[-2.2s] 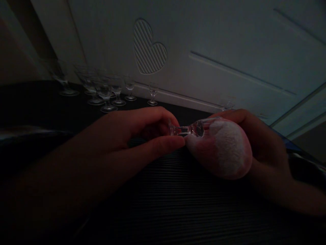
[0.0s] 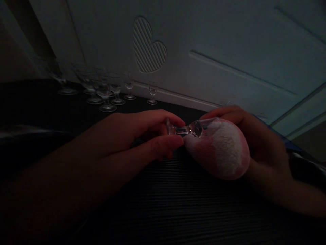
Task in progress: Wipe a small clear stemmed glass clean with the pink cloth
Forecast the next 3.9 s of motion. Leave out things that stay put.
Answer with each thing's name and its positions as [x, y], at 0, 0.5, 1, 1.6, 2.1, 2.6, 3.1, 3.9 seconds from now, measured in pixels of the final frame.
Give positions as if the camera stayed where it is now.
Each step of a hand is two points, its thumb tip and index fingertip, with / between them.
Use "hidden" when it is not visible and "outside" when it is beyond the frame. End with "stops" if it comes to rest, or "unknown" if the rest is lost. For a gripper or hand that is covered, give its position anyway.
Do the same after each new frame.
pink and white cloth: [221, 148] [220, 148] [220, 148] [218, 145] [214, 145] [215, 148] stops
left hand: [175, 136]/[182, 136] [175, 135]/[182, 133] [175, 135]/[181, 130] [166, 132]/[164, 134] [157, 116]/[172, 128] [166, 123]/[166, 135] [167, 125]/[169, 129] [165, 135]/[172, 126]
right hand: [201, 158]/[212, 143] [201, 154]/[210, 139] [203, 155]/[210, 140] [202, 142]/[212, 144] [196, 143]/[211, 147] [201, 149]/[213, 151] stops

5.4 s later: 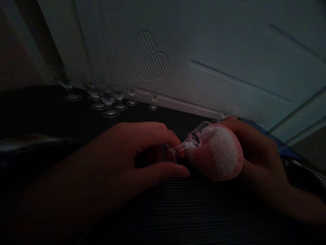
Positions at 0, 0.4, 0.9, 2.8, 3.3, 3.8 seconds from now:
small clear stemmed glass: [191, 142] [190, 137] [189, 138] [191, 134] [190, 134] [189, 135]
left hand: [186, 165]/[179, 169] [188, 160]/[187, 157] [194, 149]/[189, 137] [157, 136]/[170, 138] [167, 124]/[179, 125] [161, 140]/[176, 125]
right hand: [205, 150]/[209, 142] [201, 151]/[205, 146] [197, 149]/[204, 148] [196, 151]/[216, 152] [193, 161]/[215, 159] [191, 159]/[211, 154]

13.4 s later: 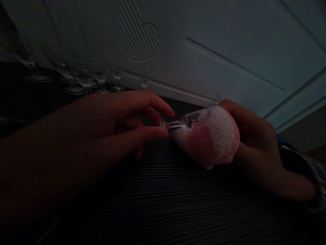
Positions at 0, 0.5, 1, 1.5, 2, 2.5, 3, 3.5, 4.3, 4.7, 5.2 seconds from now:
left hand: [164, 125]/[168, 120] [162, 129]/[166, 128] stops
right hand: [193, 135]/[211, 136] [191, 140]/[213, 138] [190, 140]/[214, 138] [192, 140]/[212, 136] [191, 138]/[213, 138] [194, 138]/[211, 138] [200, 137]/[213, 140] [192, 137]/[210, 138] [187, 136]/[209, 136] stops

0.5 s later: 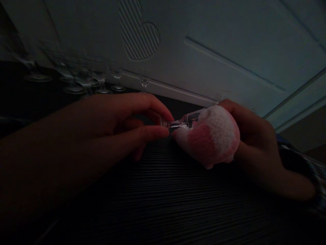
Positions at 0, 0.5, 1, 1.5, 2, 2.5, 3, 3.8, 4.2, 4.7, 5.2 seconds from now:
right hand: [191, 139]/[213, 137] [190, 139]/[214, 137] [192, 139]/[212, 136] [191, 137]/[213, 137] [194, 137]/[211, 137] [200, 137]/[213, 139] [192, 136]/[210, 137] [187, 135]/[209, 135] stops

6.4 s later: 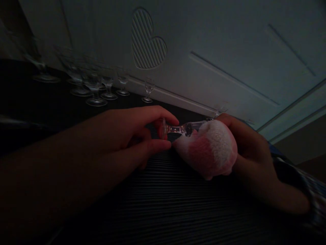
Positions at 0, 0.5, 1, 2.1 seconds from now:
left hand: [152, 140]/[164, 129] [155, 140]/[171, 123] unknown
right hand: [191, 142]/[211, 146] [190, 144]/[212, 147] [192, 146]/[212, 149] [190, 155]/[215, 152]

